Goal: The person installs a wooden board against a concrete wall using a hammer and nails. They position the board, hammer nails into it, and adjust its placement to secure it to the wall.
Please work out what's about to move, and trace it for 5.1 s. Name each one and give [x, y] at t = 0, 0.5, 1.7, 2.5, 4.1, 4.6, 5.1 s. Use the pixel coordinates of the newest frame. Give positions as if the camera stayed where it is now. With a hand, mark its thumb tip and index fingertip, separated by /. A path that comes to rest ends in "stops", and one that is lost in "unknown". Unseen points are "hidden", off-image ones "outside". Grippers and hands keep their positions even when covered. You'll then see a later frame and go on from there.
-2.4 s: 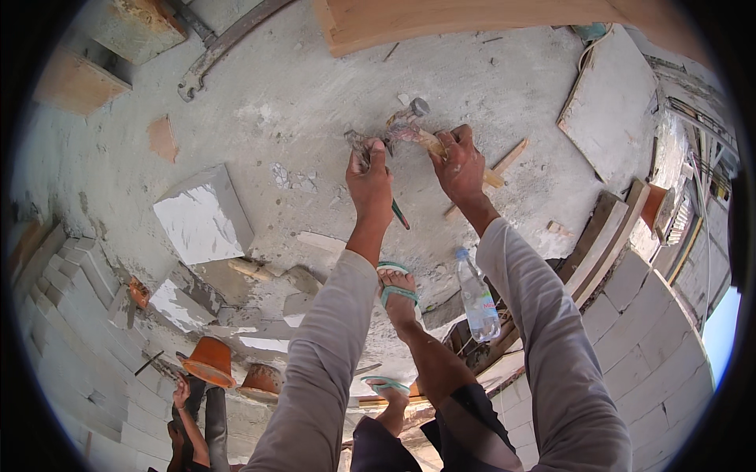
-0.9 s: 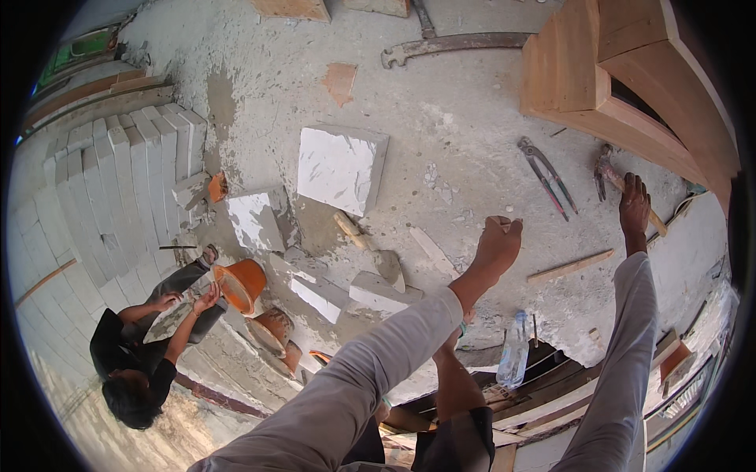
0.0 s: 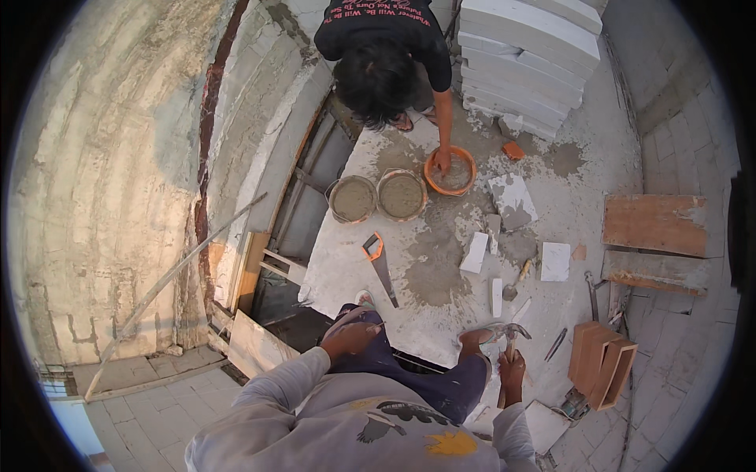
claw hammer with wooden handle: [510, 346] [305, 287] [171, 303] [119, 351] hidden hidden hidden
small metal nails: hidden hidden hidden hidden [106, 376] [109, 379] [133, 389]
left hand: [376, 328]/[372, 336] [260, 328]/[264, 318] [191, 375]/[196, 373] [126, 379]/[126, 375] [102, 377]/[105, 376] [107, 381]/[109, 378] [132, 392]/[134, 389]
right hand: [501, 355]/[502, 358] [302, 303]/[309, 302] [175, 312]/[179, 310] [121, 355]/[121, 353] unknown

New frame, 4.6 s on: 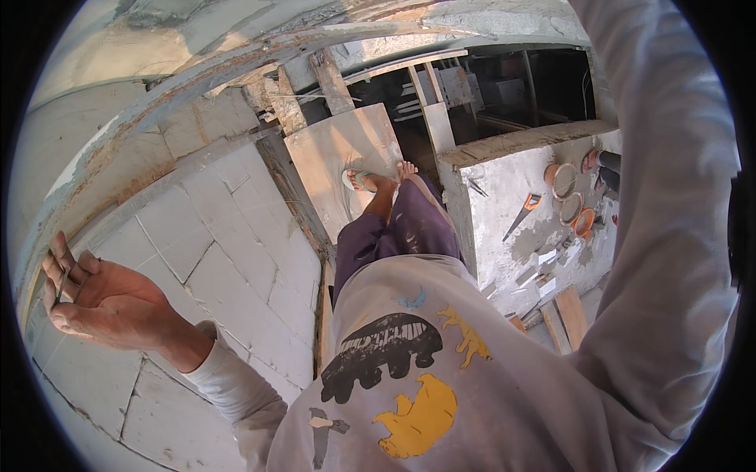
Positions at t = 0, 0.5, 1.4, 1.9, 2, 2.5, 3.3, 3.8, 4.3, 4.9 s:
claw hammer with wooden handle: hidden hidden outside [110, 44] [104, 62] [79, 63] [60, 93] [59, 109] [67, 91] [78, 106]
small metal nails: [60, 287] [148, 264] [68, 164] hidden hidden hidden hidden hidden hidden hidden
left hand: [58, 316]/[54, 271] [144, 281]/[146, 263] [62, 149]/[68, 133] [147, 148]/[152, 136] [152, 155]/[157, 143] [91, 93]/[90, 91] [88, 82]/[97, 68] [96, 84]/[100, 77] [116, 80]/[110, 68] [102, 67]/[108, 67]

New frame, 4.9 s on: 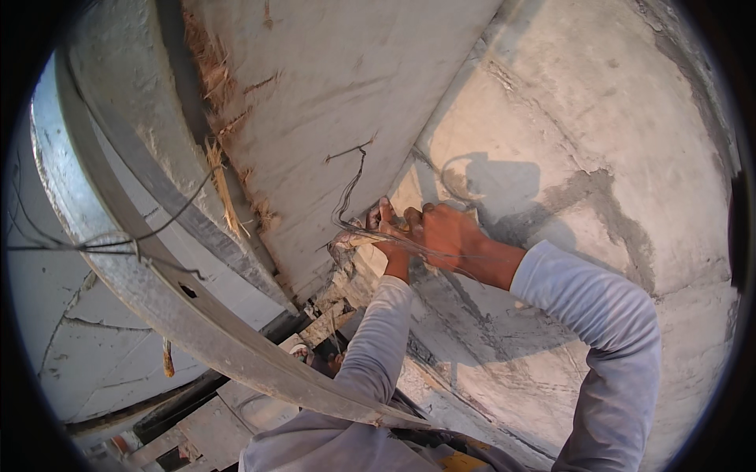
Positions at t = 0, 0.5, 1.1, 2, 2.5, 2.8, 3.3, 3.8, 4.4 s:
claw hammer with wooden handle: [380, 237] [387, 239] [399, 227] [395, 225] [398, 223] [392, 224] [398, 221] [399, 221] [393, 224]
left hand: [389, 207]/[385, 206] [386, 210]/[391, 207] [415, 215]/[404, 203] [423, 212]/[394, 203] [419, 213]/[403, 201] [419, 221]/[403, 208] [394, 270]/[397, 272] [383, 292]/[389, 291] [349, 296]/[354, 291]
right hand: [424, 241]/[411, 234] [430, 243]/[427, 238] [432, 238]/[424, 228] [426, 235]/[430, 225] [429, 239]/[433, 223] [424, 236]/[426, 231] [425, 235]/[409, 224] [427, 233]/[408, 222] [416, 228]/[410, 219]

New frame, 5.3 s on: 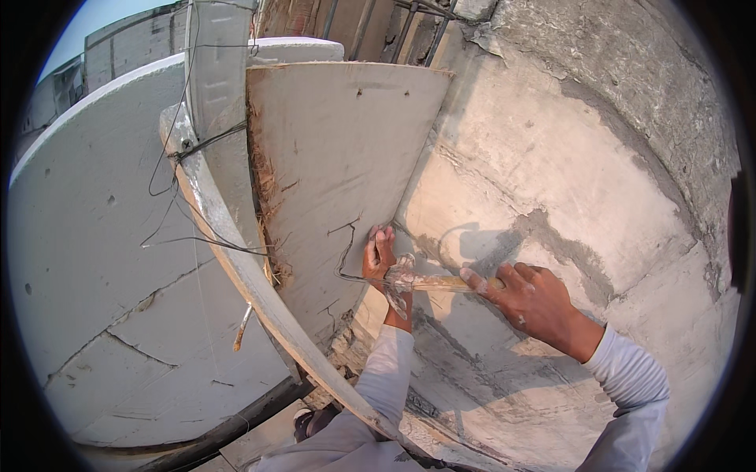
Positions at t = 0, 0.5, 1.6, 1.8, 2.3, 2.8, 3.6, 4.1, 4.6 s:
claw hammer with wooden handle: [437, 283] [411, 268] [395, 261] [386, 266] [394, 253] [397, 247] [385, 258] [385, 272] [397, 252]
right hand: [497, 294]/[468, 274] [469, 276]/[435, 257] [457, 270]/[412, 250] [452, 271]/[411, 251] [456, 268]/[411, 247] [457, 266]/[412, 245] [453, 261]/[414, 245] [456, 261]/[416, 245] [456, 255]/[420, 240]

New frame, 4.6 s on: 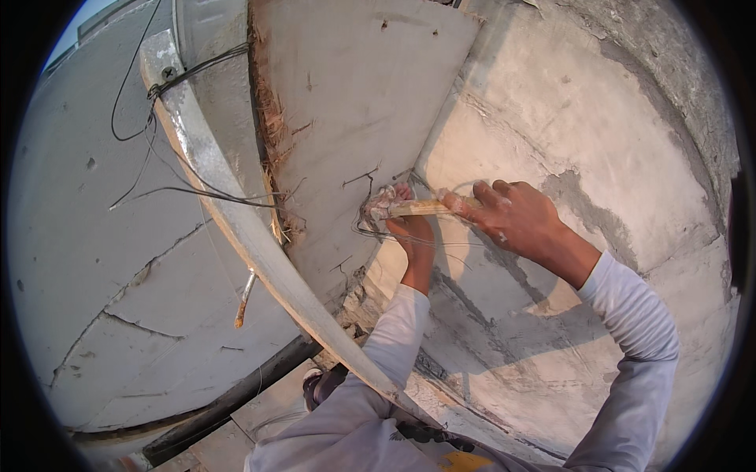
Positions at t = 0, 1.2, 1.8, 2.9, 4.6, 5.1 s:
claw hammer with wooden handle: [419, 208] [411, 222] [515, 238] [494, 307] [452, 228] [454, 256]
left hand: [402, 197]/[401, 189] [389, 209]/[391, 199] [388, 439]/[383, 428] [414, 13]/[403, 1] unknown
right hand: [483, 214]/[445, 196] [473, 216]/[440, 203] [544, 274]/[546, 245] [494, 336]/[506, 316] [485, 265]/[482, 235] [460, 295]/[468, 268]

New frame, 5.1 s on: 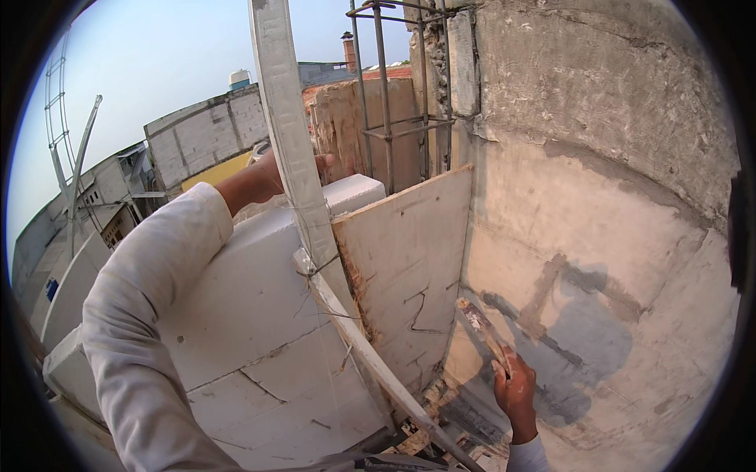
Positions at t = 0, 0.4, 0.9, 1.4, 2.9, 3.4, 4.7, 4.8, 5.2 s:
claw hammer with wooden handle: [490, 337] [497, 341] [496, 347] [500, 356] [479, 258] [478, 256] [547, 443] [538, 470] outside
left hand: [333, 158]/[326, 172] [342, 158]/[334, 178] [343, 170]/[324, 189] [344, 171]/[336, 180] [449, 182]/[414, 173] [454, 181]/[423, 165] [511, 268]/[498, 247] [521, 301]/[513, 277] [537, 461]/[552, 445]
right hand: [498, 365]/[502, 344] [500, 369]/[506, 351] [495, 378]/[505, 361] [495, 388]/[506, 372] [473, 282]/[484, 270] [468, 285]/[477, 270] [530, 464]/[547, 457] outside outside

